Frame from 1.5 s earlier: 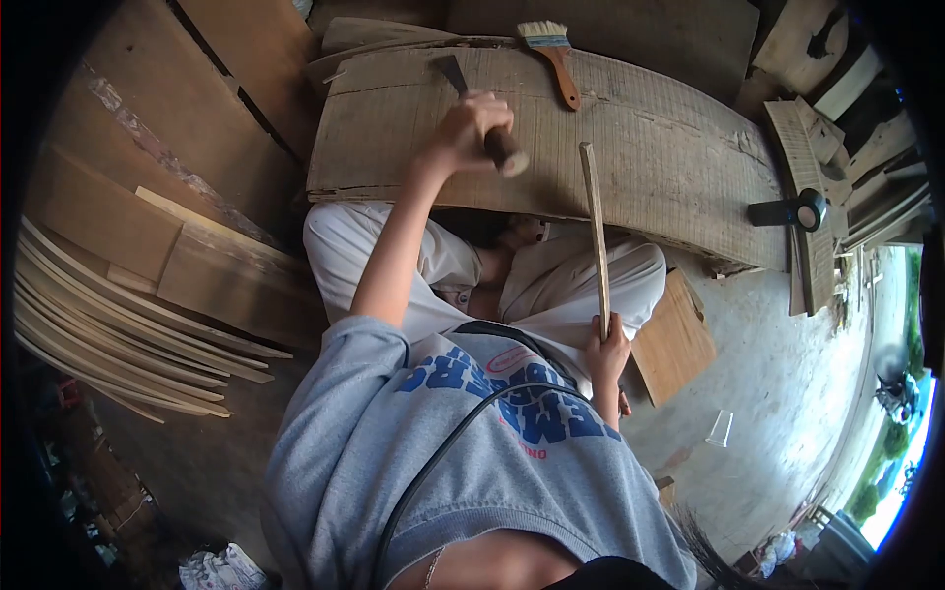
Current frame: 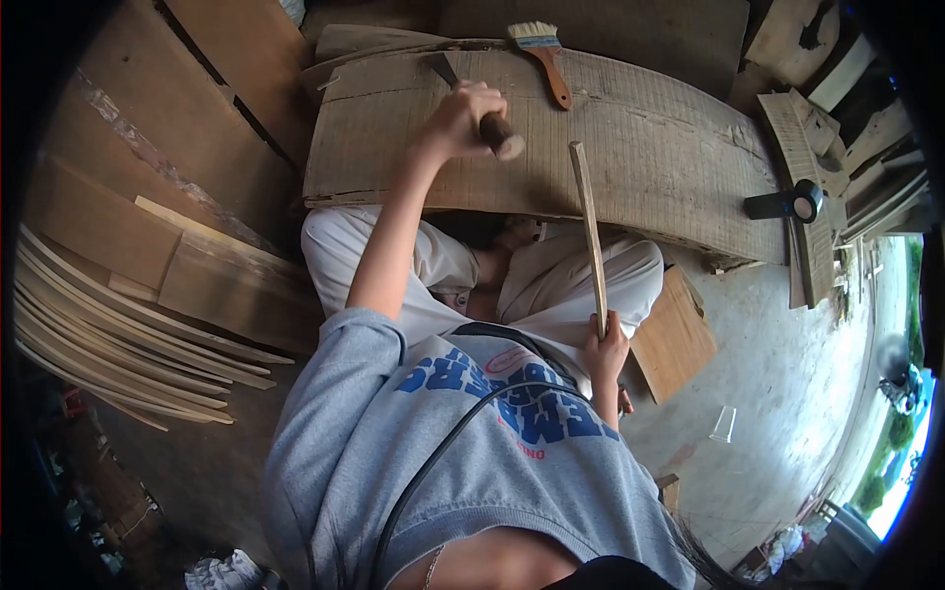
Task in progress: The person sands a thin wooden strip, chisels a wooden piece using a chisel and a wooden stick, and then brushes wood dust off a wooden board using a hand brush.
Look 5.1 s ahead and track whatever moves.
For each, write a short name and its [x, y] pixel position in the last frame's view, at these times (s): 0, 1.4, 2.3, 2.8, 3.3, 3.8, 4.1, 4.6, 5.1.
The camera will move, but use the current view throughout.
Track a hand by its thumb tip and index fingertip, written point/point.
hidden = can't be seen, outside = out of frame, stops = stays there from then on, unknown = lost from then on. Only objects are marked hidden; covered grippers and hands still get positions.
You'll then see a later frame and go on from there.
wooden-handled chisel: [480, 112] [554, 272] [564, 240] [561, 237] [550, 254] [554, 232] [553, 214] [543, 159] [535, 125]
flat wooden striking stick: [594, 239] [660, 341] [625, 338] [600, 327] [652, 344] [680, 457] [660, 394] [680, 350] [668, 290]
left hand: [508, 135]/[491, 120] [584, 294]/[573, 291] [584, 271]/[581, 256] [587, 276]/[585, 265] [573, 290]/[563, 281] [580, 266]/[570, 256] [573, 255]/[571, 242] [562, 193]/[559, 181] [557, 158]/[553, 147]
right hand: [593, 317]/[604, 315] [622, 400]/[623, 402] [601, 398]/[607, 393] [595, 395]/[602, 390] [605, 393]/[611, 384] [596, 405]/[597, 405] [595, 389]/[598, 387] [604, 359]/[606, 360] [618, 356]/[616, 355]

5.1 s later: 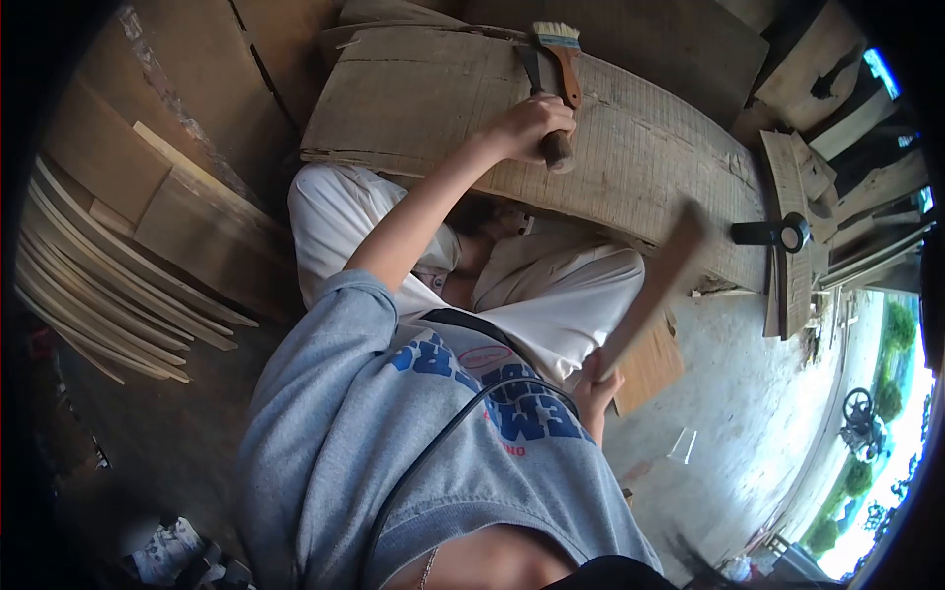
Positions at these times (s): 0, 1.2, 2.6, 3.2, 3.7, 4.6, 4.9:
wooden-handled chisel: [545, 114] [535, 232] [509, 193] [496, 245] [496, 212] [506, 118] [502, 117]
flat wooden striking stick: [650, 295] [581, 330] [656, 273] [574, 342] [669, 377] [590, 250] [651, 231]
left hand: [561, 149]/[559, 138] [546, 282]/[548, 272] [519, 244]/[521, 232] [512, 291]/[512, 283] [515, 262]/[511, 248] [529, 163]/[522, 150] [518, 157]/[512, 147]
right hand: [592, 354]/[590, 354] [565, 397]/[567, 400] [601, 352]/[597, 356] [552, 403]/[562, 397] [575, 374]/[572, 373] [566, 335]/[572, 337] [600, 326]/[602, 332]

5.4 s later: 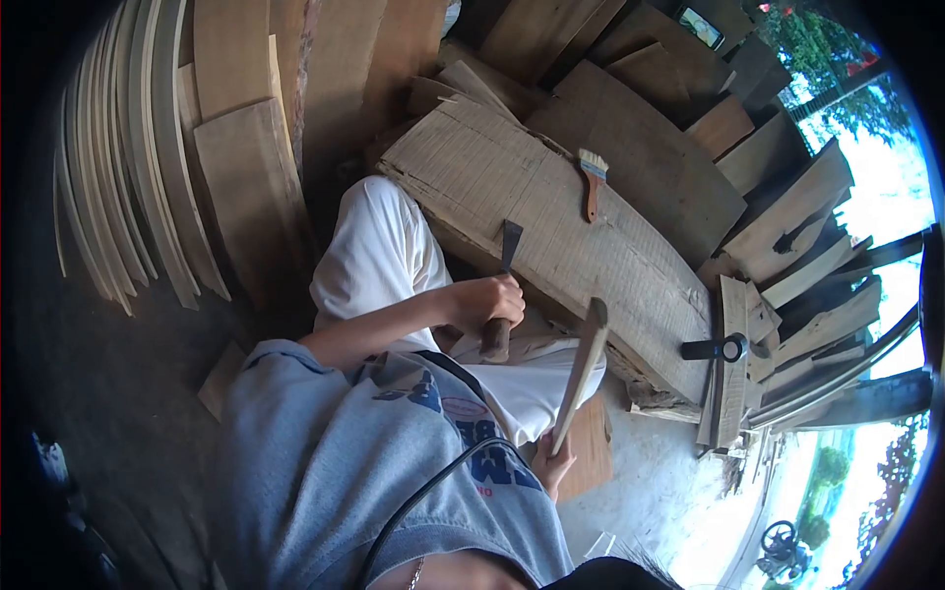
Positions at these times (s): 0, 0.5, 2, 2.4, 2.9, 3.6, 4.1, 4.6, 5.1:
wooden-handled chisel: [502, 292] [517, 272] [550, 197] [529, 252] [513, 283] [532, 277] [527, 268] [503, 273] [512, 266]
flat wooden striking stick: [577, 378] [569, 453] [566, 305] [627, 323] [599, 416] [546, 395] [533, 369] [511, 407] [511, 411]
left hand: [494, 338]/[501, 328] [510, 310]/[517, 300] [555, 231]/[555, 223] [538, 290]/[539, 278] [526, 333]/[512, 307] [546, 314]/[551, 306] [536, 294]/[524, 287] [507, 305]/[502, 297] [517, 293]/[511, 285]
right hand: [547, 435]/[548, 434] [531, 441]/[533, 436] [552, 375]/[553, 382] [573, 389]/[566, 393] [555, 435]/[557, 431] [557, 447]/[560, 437] [554, 448]/[559, 438] [563, 437]/[572, 433] [587, 421]/[591, 419]

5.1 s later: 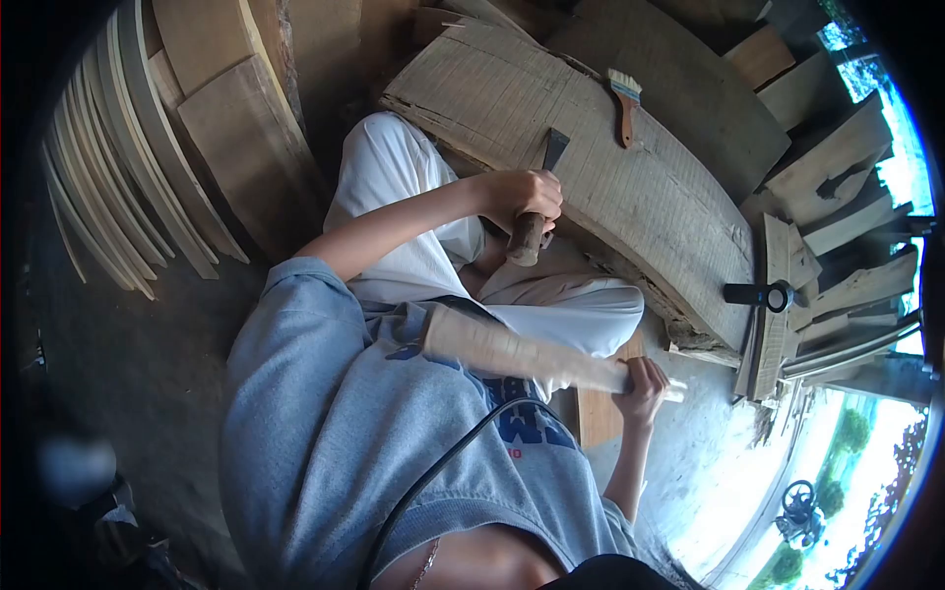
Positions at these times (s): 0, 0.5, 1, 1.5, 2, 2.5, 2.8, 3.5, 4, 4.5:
wooden-handled chisel: [539, 198] [546, 171] [575, 152] [583, 142] [586, 127] [531, 233] [526, 201] [542, 161] [551, 127] [550, 103]
flat wooden striking stick: [543, 358] [574, 299] [647, 263] [599, 237] [641, 266] [646, 284] [574, 342] [596, 344] [584, 307] [619, 273]
left hand: [546, 228]/[539, 219] [554, 205]/[546, 197] [594, 186]/[584, 174] [601, 183]/[588, 168] [605, 165]/[594, 150] [542, 293]/[528, 269] [541, 247]/[529, 234] [554, 196]/[546, 187] [567, 158]/[557, 148] [566, 131]/[559, 122]
right hand: [624, 370]/[629, 369] [622, 336]/[632, 338] [620, 324]/[623, 319] [586, 323]/[585, 330] [588, 334]/[587, 338] [592, 364]/[593, 362] [556, 408]/[567, 392] [544, 389]/[547, 385] [555, 360]/[560, 353] [578, 343]/[582, 343]

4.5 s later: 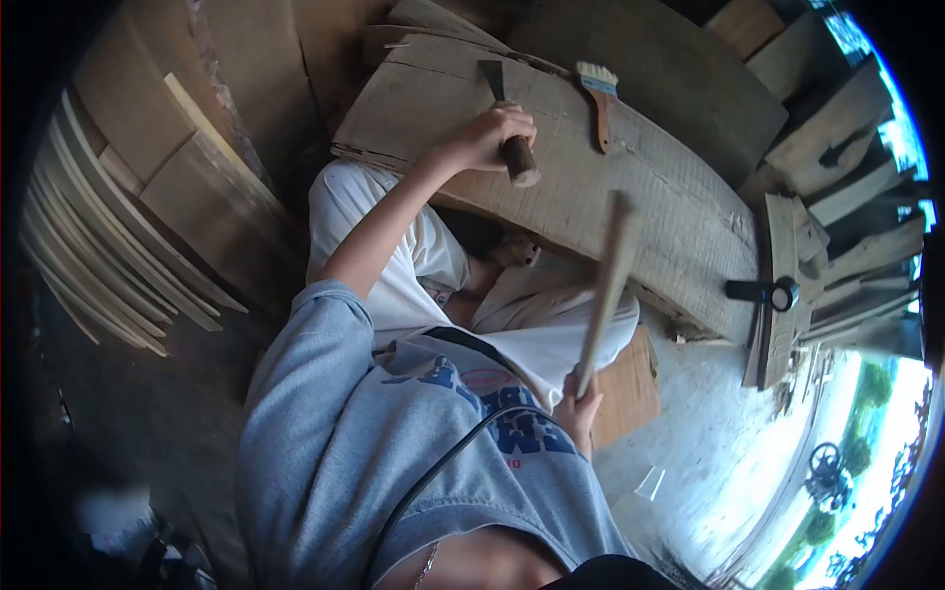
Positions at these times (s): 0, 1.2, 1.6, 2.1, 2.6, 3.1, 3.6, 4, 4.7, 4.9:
wooden-handled chisel: [508, 125] [628, 281] [635, 251] [640, 227] [657, 219] [617, 325] [629, 316] [642, 269] [650, 240] [651, 229]
flat wooden striking stick: [607, 295] [591, 413] [601, 364] [600, 335] [675, 357] [617, 420] [602, 499] [621, 396] [659, 408] [629, 345]
left hand: [530, 153]/[520, 145] [622, 312]/[625, 310] [632, 285]/[632, 280] [640, 255]/[643, 251] [652, 254]/[656, 248] [610, 354]/[617, 353] [625, 340]/[629, 340] [638, 299]/[642, 295] [650, 268]/[652, 263] [651, 259]/[652, 254]
right hand: [568, 373]/[572, 371] [557, 439]/[559, 442] [567, 428]/[572, 421] [572, 401]/[577, 399] [606, 398]/[604, 396] [572, 464]/[573, 462] [555, 459]/[558, 457] [568, 440]/[568, 439] [586, 417]/[586, 416] [592, 402]/[591, 404]

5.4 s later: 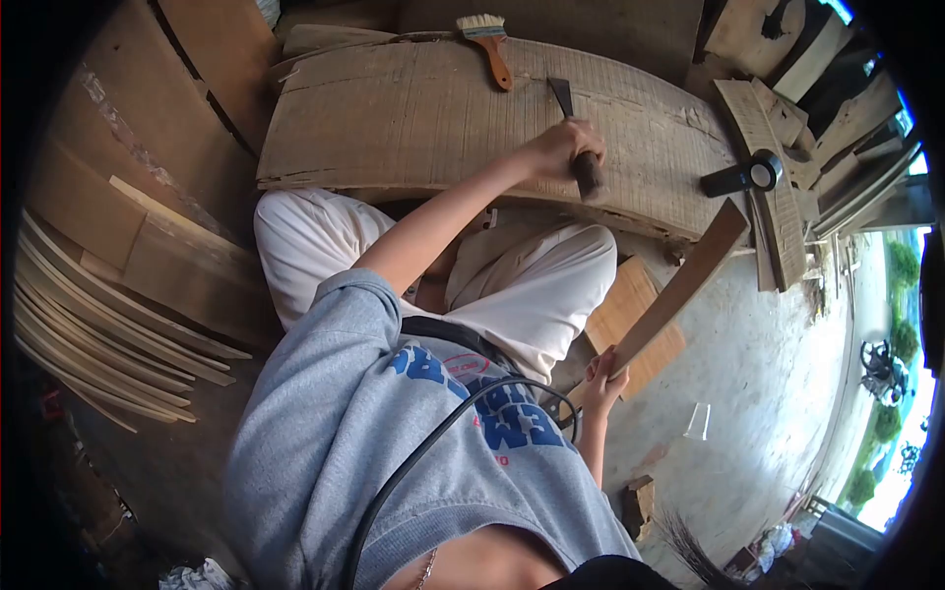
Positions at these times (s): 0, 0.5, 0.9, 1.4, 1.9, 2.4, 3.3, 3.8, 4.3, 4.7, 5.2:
wooden-handled chisel: [574, 140] [566, 263] [571, 253] [571, 226] [575, 183] [572, 149] [558, 239] [559, 259] [562, 234] [564, 190] [563, 153]
flat wooden striking stick: [679, 289] [620, 395] [582, 370] [568, 348] [601, 353] [675, 355] [682, 383] [559, 359] [615, 440] [579, 318] [588, 279]
left hand: [590, 178]/[588, 169] [568, 301]/[574, 296] [579, 283]/[579, 280] [580, 254]/[583, 252] [585, 214]/[587, 207] [588, 173]/[590, 168] [560, 275]/[564, 270] [561, 293]/[561, 290] [568, 269]/[568, 266] [574, 230]/[572, 224] [572, 191]/[570, 186]
right hand: [604, 352]/[600, 351] [573, 423]/[573, 421] [560, 421]/[563, 414] [554, 403]/[559, 405] [570, 380]/[569, 384] [578, 358]/[579, 358] [591, 396]/[589, 395] [541, 427]/[550, 416] [558, 409]/[560, 410] [562, 385]/[568, 386] [563, 354]/[567, 361]

